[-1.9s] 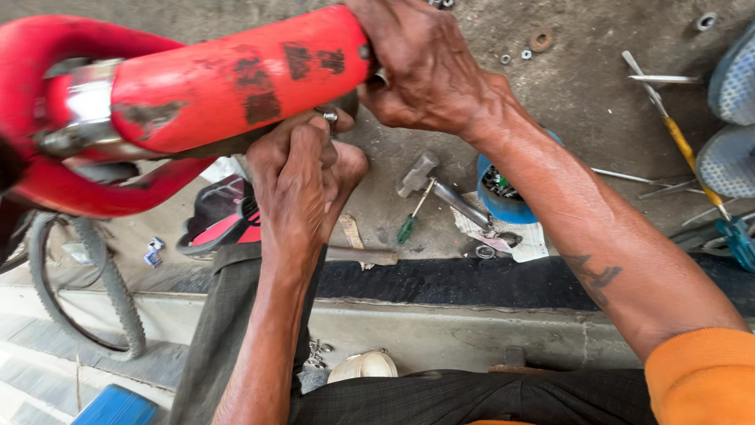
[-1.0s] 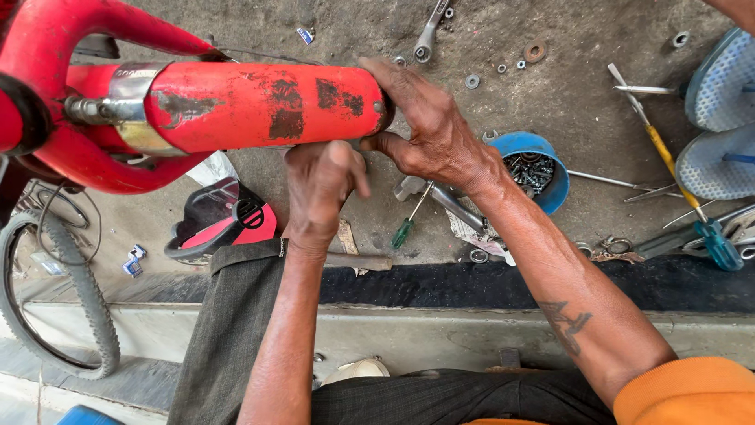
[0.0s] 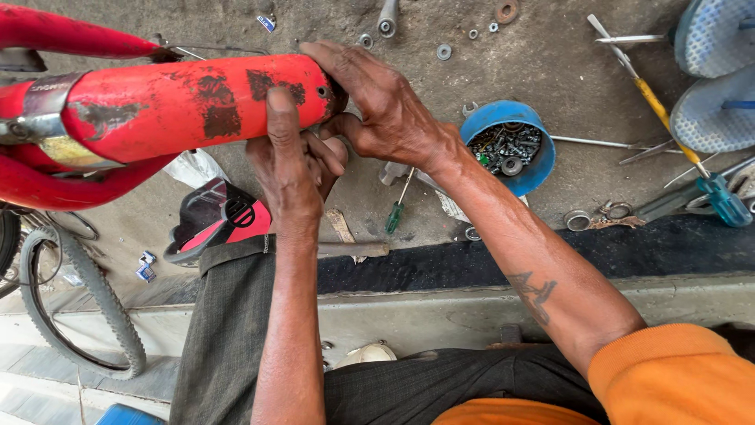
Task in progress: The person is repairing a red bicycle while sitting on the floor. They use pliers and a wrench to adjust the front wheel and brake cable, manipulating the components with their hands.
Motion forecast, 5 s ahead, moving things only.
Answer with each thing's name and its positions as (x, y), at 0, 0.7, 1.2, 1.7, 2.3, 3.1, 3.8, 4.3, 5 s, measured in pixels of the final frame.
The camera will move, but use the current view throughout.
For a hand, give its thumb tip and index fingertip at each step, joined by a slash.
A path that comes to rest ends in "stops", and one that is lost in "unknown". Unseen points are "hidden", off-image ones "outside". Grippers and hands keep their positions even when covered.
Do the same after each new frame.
red bicycle with scuffed mudguard: (195, 106) (206, 52) (206, 77) (203, 53) (201, 94) (206, 109) (215, 94) (226, 94) (305, 89)
small silver bolt: hidden (318, 80) (315, 80) (313, 80) (321, 85) (333, 93) (339, 85) hidden hidden
left hand: (274, 100)/(315, 107) (280, 104)/(302, 70) (297, 97)/(320, 106) (298, 91)/(308, 81) (296, 122)/(328, 163) (314, 112)/(335, 136) (332, 99)/(345, 131) (317, 107)/(321, 116) (334, 89)/(332, 107)
right hand: (338, 120)/(312, 49) (362, 50)/outside (356, 89)/(331, 14) (366, 49)/(357, 18) (338, 123)/(318, 38) (351, 110)/(321, 43) outside (402, 8)/outside (499, 39)/(504, 29)

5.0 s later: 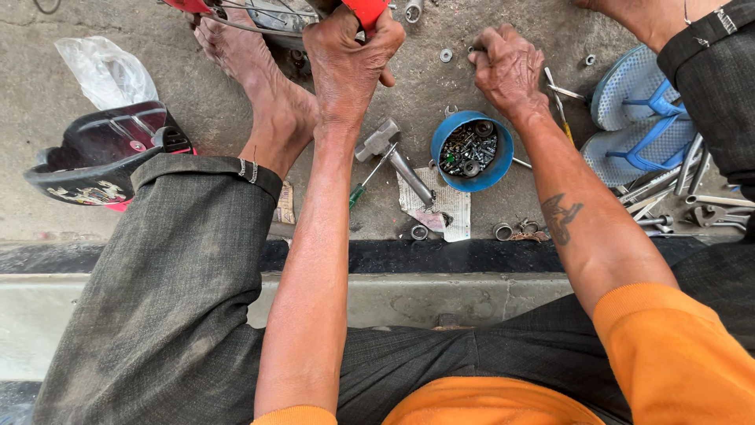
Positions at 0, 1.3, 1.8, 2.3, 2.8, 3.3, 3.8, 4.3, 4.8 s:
red bicycle with scuffed mudguard: (363, 9) outside outside outside outside outside outside outside outside
small silver washer: hidden hidden hidden (464, 57) (403, 7) (396, 9) hidden hidden hidden
small silver nut: (506, 33) (506, 33) (506, 33) (506, 33) (506, 33) (506, 33) (506, 33) (486, 16) outside
left hand: (394, 20)/(385, 38) (399, 19)/(397, 34) (401, 22)/(399, 32) (399, 20)/(398, 34) (393, 22)/(392, 37) (394, 23)/(392, 38) (394, 20)/(389, 40) (395, 21)/(390, 47) (393, 26)/(386, 42)
right hand: (476, 54)/(480, 48) (468, 60)/(476, 50) (474, 74)/(472, 52) (469, 56)/(461, 59) (414, 4)/outside (401, 11)/outside (512, 30)/(512, 28) (504, 41)/(511, 28) (462, 7)/outside

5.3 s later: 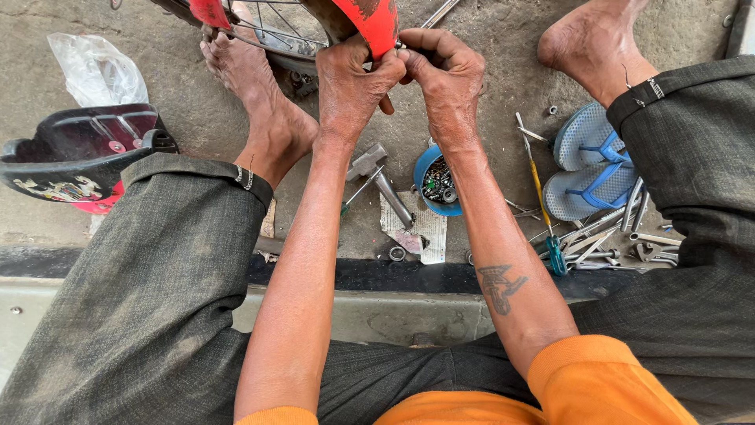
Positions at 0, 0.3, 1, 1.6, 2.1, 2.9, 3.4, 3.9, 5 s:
red bicycle with scuffed mudguard: (370, 19) (370, 17) (369, 16) (373, 22) (380, 40) (380, 34) (371, 6) hidden outside
left hand: (397, 52)/(397, 63) (398, 54)/(397, 65) (394, 59)/(392, 66) (399, 59)/(396, 69) (399, 54)/(403, 67) (393, 42)/(382, 61) (391, 22)/(385, 31) outside outside
right hand: (401, 52)/(402, 37) (403, 48)/(402, 34) (436, 41)/(431, 12) (405, 48)/(408, 53) (405, 46)/(406, 64) (492, 87)/(504, 95) (538, 128)/(542, 122) (662, 141)/(675, 135) (705, 269)/(702, 260)

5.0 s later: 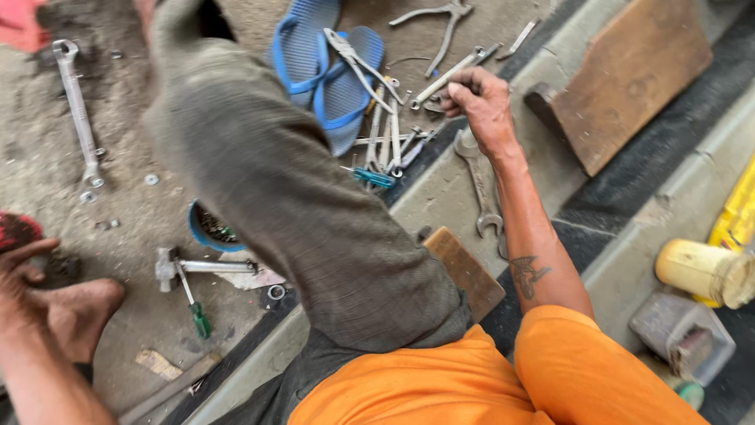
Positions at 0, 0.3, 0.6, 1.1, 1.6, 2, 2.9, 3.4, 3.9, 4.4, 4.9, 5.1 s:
red bicycle with scuffed mudguard: (14, 230) outside outside outside outside outside outside outside outside stops
steel slip-joint pliers: (357, 63) (359, 66) (386, 37) outside (78, 146) (73, 152) (90, 157) (107, 151) (77, 154) (78, 158) (86, 157) (92, 160)
left hand: outside/(23, 233) outside/(7, 223) (33, 240)/(19, 247) (50, 199)/(37, 189) (43, 198)/(42, 189) (54, 190)/(53, 187) (69, 190)/(73, 189) (74, 189)/(75, 191) (72, 189)/(69, 187) (80, 185)/(86, 188) stops
right hand: (455, 86)/(451, 82) (405, 106)/(412, 85) (370, 114)/(371, 80) (381, 13)/outside (131, 136)/(99, 124) (132, 143)/(99, 129) (136, 150)/(129, 126) (163, 143)/(184, 121) (142, 128)/(101, 122) (132, 139)/(100, 129) (140, 134)/(109, 132) (137, 151)/(130, 132)

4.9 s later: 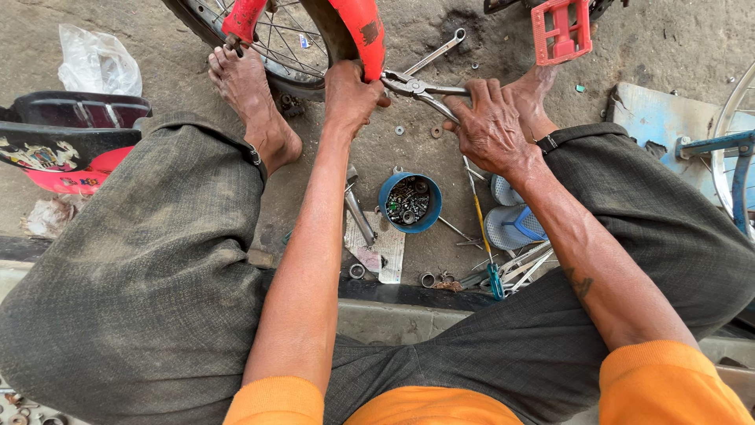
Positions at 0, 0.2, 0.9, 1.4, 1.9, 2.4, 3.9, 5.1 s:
right hand: (458, 122)/(450, 99) (443, 125)/(453, 112) (445, 130)/(455, 137) (455, 121)/(463, 101) (467, 117)/(459, 90) (465, 117)/(463, 94) (440, 128)/(458, 118) (466, 113)/(456, 91)

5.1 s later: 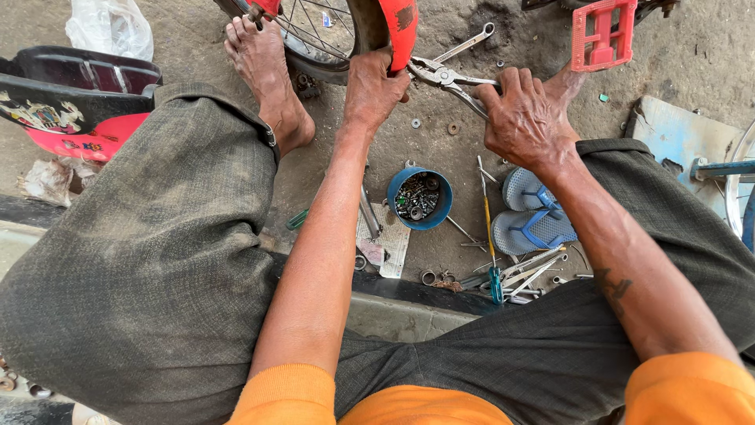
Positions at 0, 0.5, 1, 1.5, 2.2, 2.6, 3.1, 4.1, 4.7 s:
red bicycle with scuffed mudguard: (400, 19) (399, 19) (401, 17) (403, 20) (406, 26) (401, 25) (403, 24) (407, 38) (413, 40)
steel slip-joint pliers: (452, 81) (453, 83) (453, 92) (454, 91) (453, 90) (452, 97) (450, 91) (456, 92) (463, 88)
left hand: (405, 72)/(403, 77) (404, 75)/(402, 80) (407, 76)/(403, 83) (410, 76)/(407, 84) (412, 73)/(406, 69) (408, 75)/(406, 52) (411, 78)/(411, 72) (412, 82)/(405, 89) (414, 80)/(406, 88)
right hand: (493, 115)/(486, 92) (500, 117)/(493, 98) (482, 119)/(486, 108) (471, 120)/(485, 139) (474, 116)/(496, 102) (467, 126)/(487, 126) (470, 124)/(497, 113) (481, 121)/(502, 110) (502, 127)/(514, 111)

